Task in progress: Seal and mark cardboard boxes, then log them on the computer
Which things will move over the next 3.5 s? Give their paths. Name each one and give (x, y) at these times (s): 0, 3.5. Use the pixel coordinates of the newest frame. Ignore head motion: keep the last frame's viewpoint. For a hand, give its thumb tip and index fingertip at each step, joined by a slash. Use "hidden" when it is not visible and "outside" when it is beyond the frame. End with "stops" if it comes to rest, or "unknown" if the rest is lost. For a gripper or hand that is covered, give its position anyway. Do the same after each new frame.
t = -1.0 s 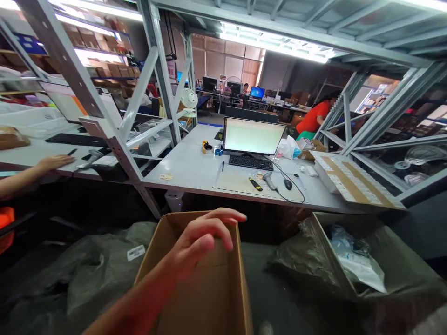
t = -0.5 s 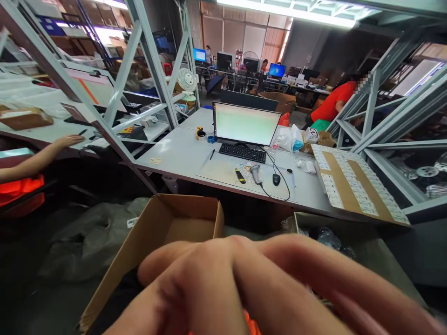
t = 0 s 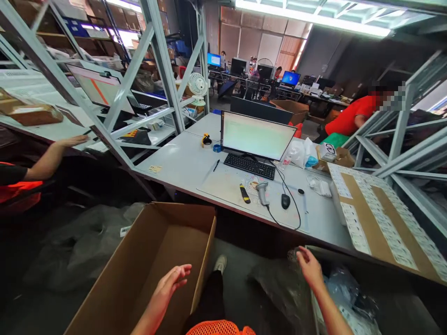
left hand: (184, 263)/(186, 274) (204, 167)/(202, 165)

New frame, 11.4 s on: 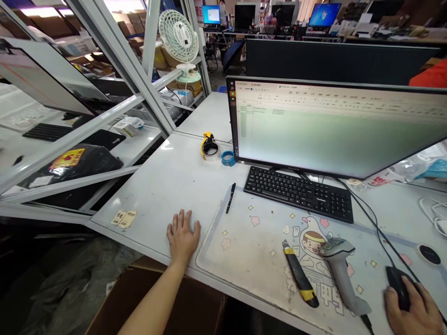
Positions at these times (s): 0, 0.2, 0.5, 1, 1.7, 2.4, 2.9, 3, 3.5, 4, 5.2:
left hand: (195, 221)/(189, 212) (195, 221)/(190, 212) (197, 219)/(190, 210) (259, 190)/(257, 180) (263, 191)/(258, 179) (263, 191)/(258, 179) (260, 191)/(257, 179) (261, 191)/(257, 179) (263, 190)/(258, 179) (258, 189)/(254, 178) (265, 193)/(259, 178)

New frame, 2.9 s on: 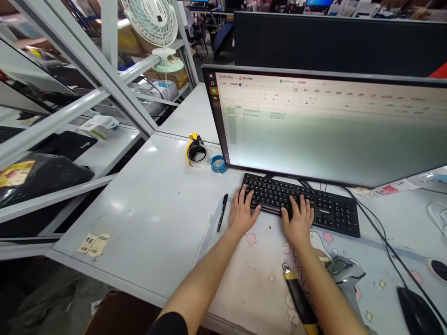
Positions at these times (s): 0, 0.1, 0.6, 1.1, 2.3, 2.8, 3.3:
left hand: (256, 205)/(251, 190) (256, 205)/(252, 190) (258, 204)/(253, 190) (253, 203)/(248, 190) (261, 206)/(254, 189) (261, 206)/(254, 189) (264, 209)/(261, 193)
right hand: (283, 207)/(289, 196) (287, 207)/(294, 197) (296, 205)/(304, 194) (293, 206)/(302, 195) (273, 203)/(278, 191) (278, 204)/(286, 193) (278, 205)/(286, 193)

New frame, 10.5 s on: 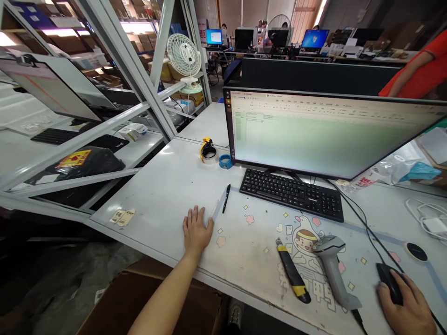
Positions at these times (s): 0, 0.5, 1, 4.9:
black wired computer mouse: (390, 283) (391, 283) (393, 283) (421, 297)

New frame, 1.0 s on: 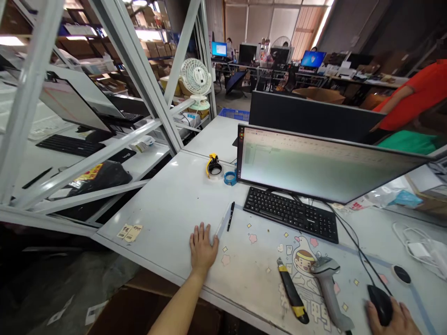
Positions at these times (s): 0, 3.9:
black wired computer mouse: (381, 304) (404, 318)
right hand: (370, 302)/(393, 293) (401, 324)/(404, 303)

